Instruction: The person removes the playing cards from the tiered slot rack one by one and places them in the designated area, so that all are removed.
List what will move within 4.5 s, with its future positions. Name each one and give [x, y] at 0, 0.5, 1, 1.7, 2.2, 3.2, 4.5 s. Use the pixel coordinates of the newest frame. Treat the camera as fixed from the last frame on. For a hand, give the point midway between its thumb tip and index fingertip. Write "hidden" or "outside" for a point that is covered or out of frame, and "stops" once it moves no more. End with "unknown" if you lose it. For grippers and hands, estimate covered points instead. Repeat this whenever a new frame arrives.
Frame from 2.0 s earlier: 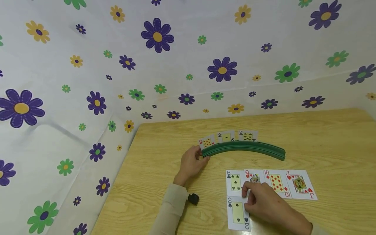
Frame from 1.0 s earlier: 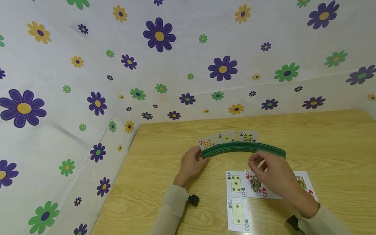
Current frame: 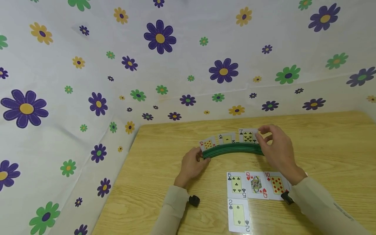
seven of clubs playing card: [249, 137] [249, 138] [249, 135] [257, 166] [260, 191] [262, 214] [261, 217]
right hand: [256, 133] [256, 132] [258, 132] [267, 158] [266, 178] [268, 198] [266, 197]

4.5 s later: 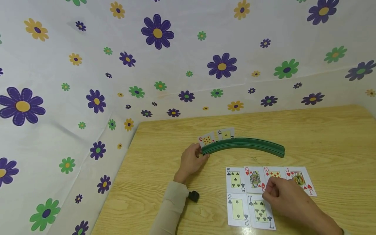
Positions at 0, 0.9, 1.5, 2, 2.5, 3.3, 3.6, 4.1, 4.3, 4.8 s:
ace of clubs playing card: [226, 135] [226, 135] [226, 135] [226, 135] [227, 133] [251, 148] [262, 156] [269, 168] [272, 173] [277, 182]
right hand: [265, 192] [238, 139] [232, 130] [232, 131] [235, 128] [259, 140] [270, 143] [277, 156] [278, 160] [283, 168]

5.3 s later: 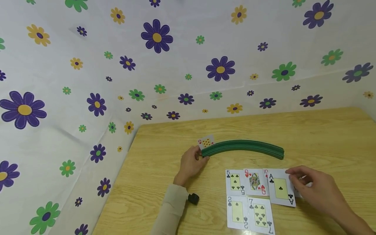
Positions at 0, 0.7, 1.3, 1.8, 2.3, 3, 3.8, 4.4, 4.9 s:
ace of clubs playing card: [281, 189] [285, 208] [286, 215] stops
eight of diamonds playing card: [206, 143] [206, 143] [206, 143] [206, 143] [206, 143] [206, 143] [206, 143] [208, 142] [219, 139]
right hand: [286, 174] [287, 189] [288, 195] [287, 194] [270, 180] [235, 152] [217, 139] [215, 140] [227, 137]

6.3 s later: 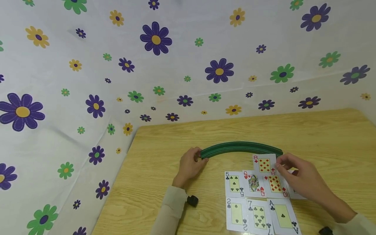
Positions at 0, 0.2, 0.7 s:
eight of diamonds playing card: [264, 165] [271, 169] [284, 182]
right hand: [273, 164] [280, 168] [292, 179]

